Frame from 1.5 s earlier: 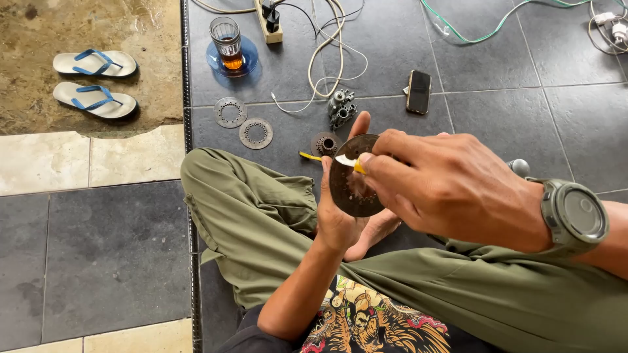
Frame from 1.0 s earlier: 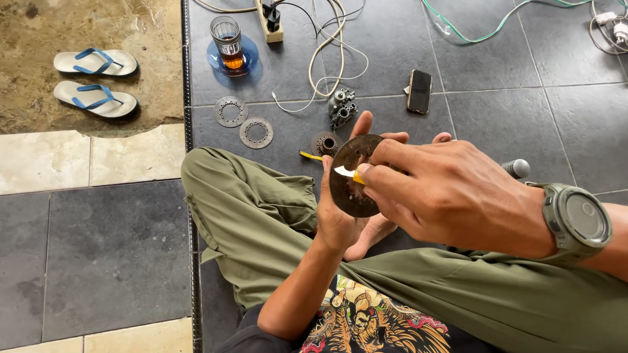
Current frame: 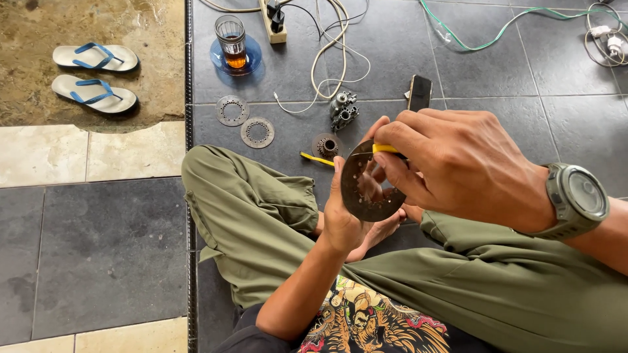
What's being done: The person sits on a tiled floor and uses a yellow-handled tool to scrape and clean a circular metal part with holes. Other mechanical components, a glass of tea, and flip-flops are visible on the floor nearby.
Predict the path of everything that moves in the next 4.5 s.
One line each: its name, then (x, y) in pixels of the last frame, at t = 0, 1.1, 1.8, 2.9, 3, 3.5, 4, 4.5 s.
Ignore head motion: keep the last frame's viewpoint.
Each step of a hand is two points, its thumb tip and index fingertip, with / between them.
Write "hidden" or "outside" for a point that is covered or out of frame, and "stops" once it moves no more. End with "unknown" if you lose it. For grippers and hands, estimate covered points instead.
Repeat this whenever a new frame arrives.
dark metal ring plate with holes: (374, 180) (379, 182) (382, 183) (382, 185) (384, 185) (385, 191) (382, 200) (383, 199)
yellow-handled utility knife: (385, 149) (383, 154) (381, 145) (377, 153) (381, 146) (380, 149) (370, 160) (375, 158)
left hand: (338, 155)/(385, 121) (344, 157)/(381, 122) (346, 161)/(403, 150) (345, 160)/(388, 130) (350, 160)/(405, 154) (343, 166)/(412, 161) (337, 181)/(368, 209) (337, 182)/(365, 140)
right hand: (383, 154)/(386, 146) (371, 161)/(396, 153) (372, 151)/(397, 147) (369, 159)/(399, 154) (374, 149)/(407, 153) (370, 157)/(410, 153) (358, 170)/(396, 160) (360, 167)/(379, 155)

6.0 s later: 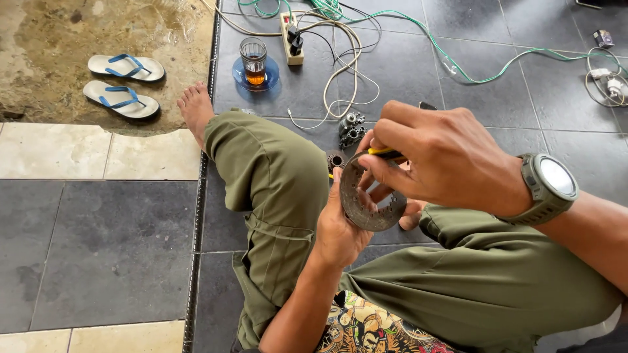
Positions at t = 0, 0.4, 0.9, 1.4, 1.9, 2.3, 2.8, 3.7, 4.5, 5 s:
yellow-handled utility knife: (383, 153) (378, 157) (368, 155) (357, 160) (355, 163) (353, 167) (356, 160) (360, 160) (364, 162) (364, 172)
left hand: (337, 170)/(381, 146) (337, 168)/(391, 156) (326, 171)/(381, 149) (326, 170)/(379, 145) (331, 171)/(388, 160) (327, 170)/(384, 166) (328, 172)/(369, 137) (331, 174)/(372, 137) (336, 173)/(396, 162) (338, 175)/(397, 179)
right hand: (366, 158)/(381, 149) (362, 160)/(369, 153) (351, 157)/(369, 155) (346, 163)/(369, 160) (344, 169)/(371, 165) (343, 175)/(369, 169) (347, 166)/(366, 162) (350, 165)/(368, 163) (353, 167)/(379, 165) (353, 179)/(384, 179)

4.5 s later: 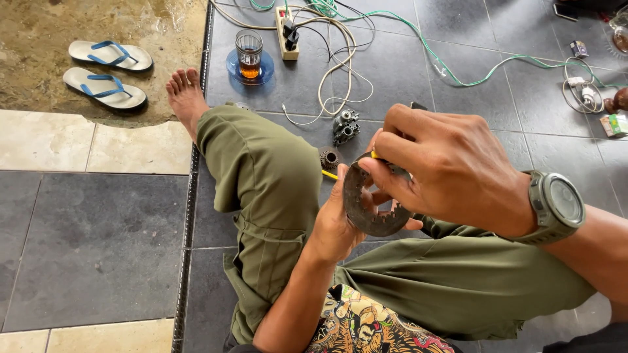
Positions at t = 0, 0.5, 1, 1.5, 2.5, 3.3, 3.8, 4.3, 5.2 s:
left hand: (344, 166)/(402, 157) (345, 168)/(403, 174) (352, 169)/(405, 181) (349, 170)/(407, 178) (346, 168)/(402, 178) (344, 169)/(368, 139) (348, 170)/(395, 171) (348, 170)/(390, 147) (353, 174)/(373, 129)
right hand: (365, 159)/(390, 157) (365, 171)/(395, 171) (367, 165)/(397, 166) (363, 170)/(394, 169) (367, 162)/(398, 164) (366, 166)/(397, 170) (365, 167)/(396, 168) (371, 155)/(397, 152) (372, 151)/(410, 160)

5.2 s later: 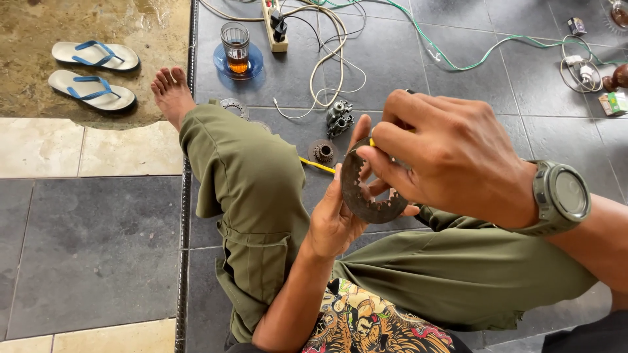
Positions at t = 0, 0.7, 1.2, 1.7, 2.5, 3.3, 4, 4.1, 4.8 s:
yellow-handled utility knife: (374, 142) (371, 152) (371, 148) (375, 158) (374, 154) (390, 157) (366, 153) (367, 151) (371, 154)
left hand: (343, 169)/(364, 121) (344, 164)/(361, 121) (341, 168)/(370, 121) (338, 165)/(389, 149) (337, 161)/(388, 142) (335, 160)/(396, 163) (337, 159)/(400, 164) (338, 158)/(397, 161) (338, 156)/(399, 151)
right hand: (362, 144)/(400, 152) (358, 157)/(394, 160) (360, 152)/(392, 156) (358, 169)/(391, 169) (359, 164)/(388, 163) (352, 178)/(386, 173) (355, 159)/(388, 157) (358, 157)/(387, 157) (353, 166)/(390, 167)

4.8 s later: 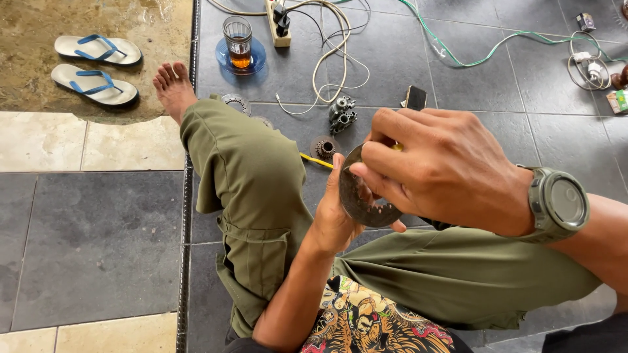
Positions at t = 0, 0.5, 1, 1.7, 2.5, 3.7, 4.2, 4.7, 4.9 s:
left hand: (339, 154)/(402, 150) (347, 163)/(396, 154) (343, 164)/(394, 152) (347, 166)/(373, 123) (348, 165)/(386, 140) (349, 167)/(379, 130) (342, 168)/(376, 143) (345, 172)/(388, 156) (351, 172)/(395, 154)
right hand: (355, 164)/(391, 166) (361, 152)/(391, 149) (361, 160)/(391, 158) (361, 156)/(393, 154) (364, 156)/(387, 150) (367, 149)/(393, 144) (369, 151)/(395, 152) (366, 159)/(394, 155) (367, 150)/(398, 147)

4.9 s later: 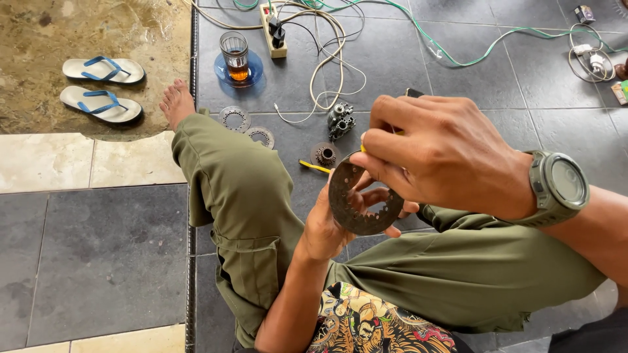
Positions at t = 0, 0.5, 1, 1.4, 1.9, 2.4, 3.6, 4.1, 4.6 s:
yellow-handled utility knife: (364, 149) (361, 154) (361, 158) (364, 152) (366, 151) (365, 152) (389, 145) (388, 153) (388, 151)
left hand: (343, 178)/(387, 158) (331, 170)/(389, 164) (323, 167)/(392, 179) (315, 171)/(380, 159) (310, 165)/(387, 161) (314, 168)/(394, 169) (319, 166)/(391, 182) (321, 165)/(389, 194) (321, 165)/(386, 187)
right hand: (355, 156)/(385, 151) (350, 164)/(382, 158) (350, 169)/(386, 164) (353, 161)/(387, 154) (356, 160)/(389, 155) (354, 160)/(384, 155) (351, 167)/(386, 163) (352, 175)/(385, 168) (348, 172)/(383, 165)

